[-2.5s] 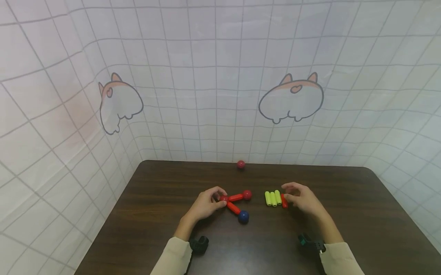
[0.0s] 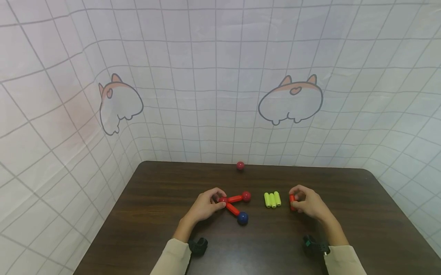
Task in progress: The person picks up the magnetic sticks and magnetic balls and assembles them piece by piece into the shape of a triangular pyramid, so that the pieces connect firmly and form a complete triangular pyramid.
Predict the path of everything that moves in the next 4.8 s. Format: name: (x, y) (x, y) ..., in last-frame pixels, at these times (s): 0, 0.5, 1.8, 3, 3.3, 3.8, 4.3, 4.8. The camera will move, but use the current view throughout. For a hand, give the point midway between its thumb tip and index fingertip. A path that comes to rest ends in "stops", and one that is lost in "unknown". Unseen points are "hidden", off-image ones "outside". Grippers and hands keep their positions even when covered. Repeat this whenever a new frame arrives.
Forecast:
red magnetic stick: (292, 202) (285, 195) (253, 204) (247, 204) stops
right hand: (287, 196) (281, 190) (250, 199) (246, 199) stops

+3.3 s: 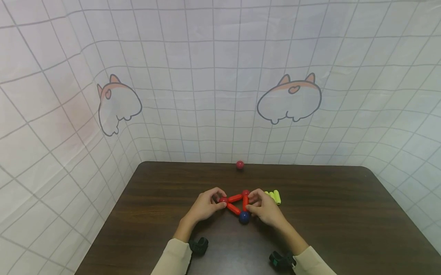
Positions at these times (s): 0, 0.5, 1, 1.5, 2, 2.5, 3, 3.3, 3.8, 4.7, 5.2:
red magnetic ball: (245, 193) (245, 193) (246, 192) (245, 193) (244, 191) (240, 188) stops
blue magnetic ball: (245, 217) (246, 217) (246, 218) (247, 217) (248, 214) (250, 207) stops
right hand: (246, 200) (246, 200) (243, 200) (244, 201) (247, 207) (250, 204) (250, 202) (254, 197) (275, 185) (278, 190) (279, 190)

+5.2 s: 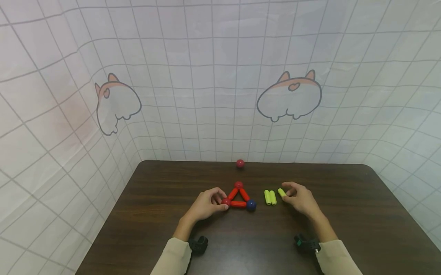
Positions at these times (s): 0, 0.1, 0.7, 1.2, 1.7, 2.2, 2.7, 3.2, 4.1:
yellow magnetic stick: (283, 194) (283, 194) (283, 189) (273, 188) (260, 193) (254, 194) (251, 193) (249, 195) (245, 198)
right hand: (279, 189) (280, 189) (280, 185) (270, 184) (257, 189) (252, 191) (248, 190) (246, 191) (242, 194)

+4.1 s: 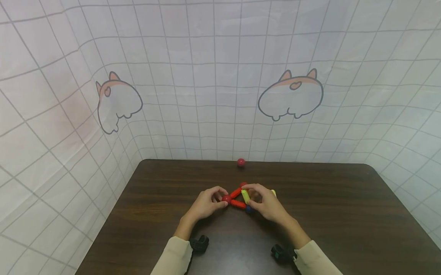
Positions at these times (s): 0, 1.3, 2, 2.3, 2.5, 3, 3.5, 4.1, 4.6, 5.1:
red magnetic ball: (227, 199) (226, 196) (226, 194) (231, 189) (231, 187) (231, 188) (232, 184) (233, 184) (233, 184) (237, 185)
red magnetic ball: (244, 185) hidden (250, 191) (254, 192) (251, 193) (254, 195) (252, 197) (251, 198) (251, 199) (251, 203)
blue magnetic ball: (249, 209) (246, 215) (240, 217) (237, 213) (236, 212) (236, 211) (230, 207) (228, 206) stops
red magnetic stick: (238, 204) (235, 205) (233, 204) (233, 200) (232, 198) (232, 196) stops
yellow magnetic stick: (246, 197) (245, 204) (241, 206) (238, 202) (237, 201) (236, 201) (230, 197) (228, 196) stops
yellow magnetic stick: (274, 192) (274, 192) (274, 192) (274, 192) (274, 194) (274, 197) (278, 197) (283, 195) (281, 187) (268, 188)
left hand: (227, 197) (227, 194) (227, 191) (227, 191) (228, 198) (235, 206) (231, 201) (230, 197) stops
right hand: (243, 193) (243, 201) (240, 207) (239, 204) (248, 193) (269, 189) (274, 190) (277, 189) (277, 182) (264, 183)

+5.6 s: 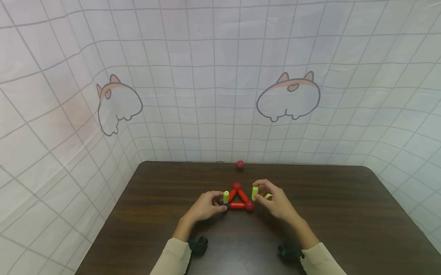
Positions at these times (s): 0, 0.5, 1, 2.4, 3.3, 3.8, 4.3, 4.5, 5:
red magnetic ball: (237, 186) (237, 187) (237, 187) (243, 189) (249, 201) (252, 201) (257, 205) stops
red magnetic ball: (249, 206) (249, 207) (249, 207) (247, 213) (238, 224) stops
blue magnetic ball: (225, 205) (225, 205) (225, 205) (224, 203) (225, 201) (227, 197) (233, 197) stops
red magnetic stick: (243, 196) (243, 196) (243, 196) (244, 199) (245, 211) (246, 210) stops
red magnetic stick: (232, 195) (232, 195) (232, 195) (234, 196) (238, 201) (239, 200) (245, 201) stops
yellow magnetic stick: (226, 197) (226, 197) (226, 197) (224, 195) (226, 194) (228, 191) (235, 189) stops
yellow magnetic stick: (254, 193) (251, 196) (251, 197) (248, 203) (239, 214) stops
yellow magnetic stick: (268, 196) (268, 196) (268, 196) (269, 196) (275, 203) (275, 201) (270, 194) (267, 191) (263, 194)
left hand: (226, 199) (226, 199) (226, 199) (225, 198) (225, 196) (226, 194) (230, 197) (233, 200) (235, 201)
right hand: (252, 189) (249, 192) (248, 194) (266, 190) (269, 199) (270, 198) (266, 190) (263, 187) (260, 190)

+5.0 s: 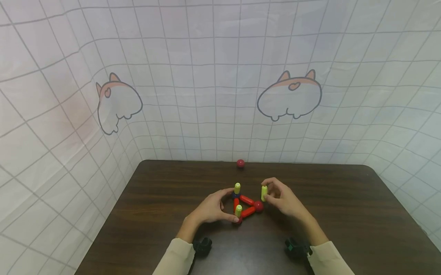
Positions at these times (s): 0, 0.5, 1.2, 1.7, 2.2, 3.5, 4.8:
red magnetic ball: (238, 220) (237, 215) (236, 213) (236, 211) (234, 209) (232, 207) (228, 203)
blue magnetic ball: (236, 196) (239, 192) (240, 191) (242, 190) (243, 189) stops
red magnetic stick: (236, 202) (238, 197) (239, 197) (239, 196) (239, 196) stops
yellow magnetic stick: (237, 188) (240, 184) (241, 184) (243, 183) stops
yellow magnetic stick: (238, 211) (237, 206) (236, 204) (236, 203) (234, 200) (236, 197) (236, 196)
yellow magnetic stick: (264, 193) (262, 193) (260, 197) (261, 198) (259, 199) (252, 198) (251, 198)
right hand: (261, 189) (259, 191) (257, 196) (258, 197) (256, 198) (250, 199) (250, 202)

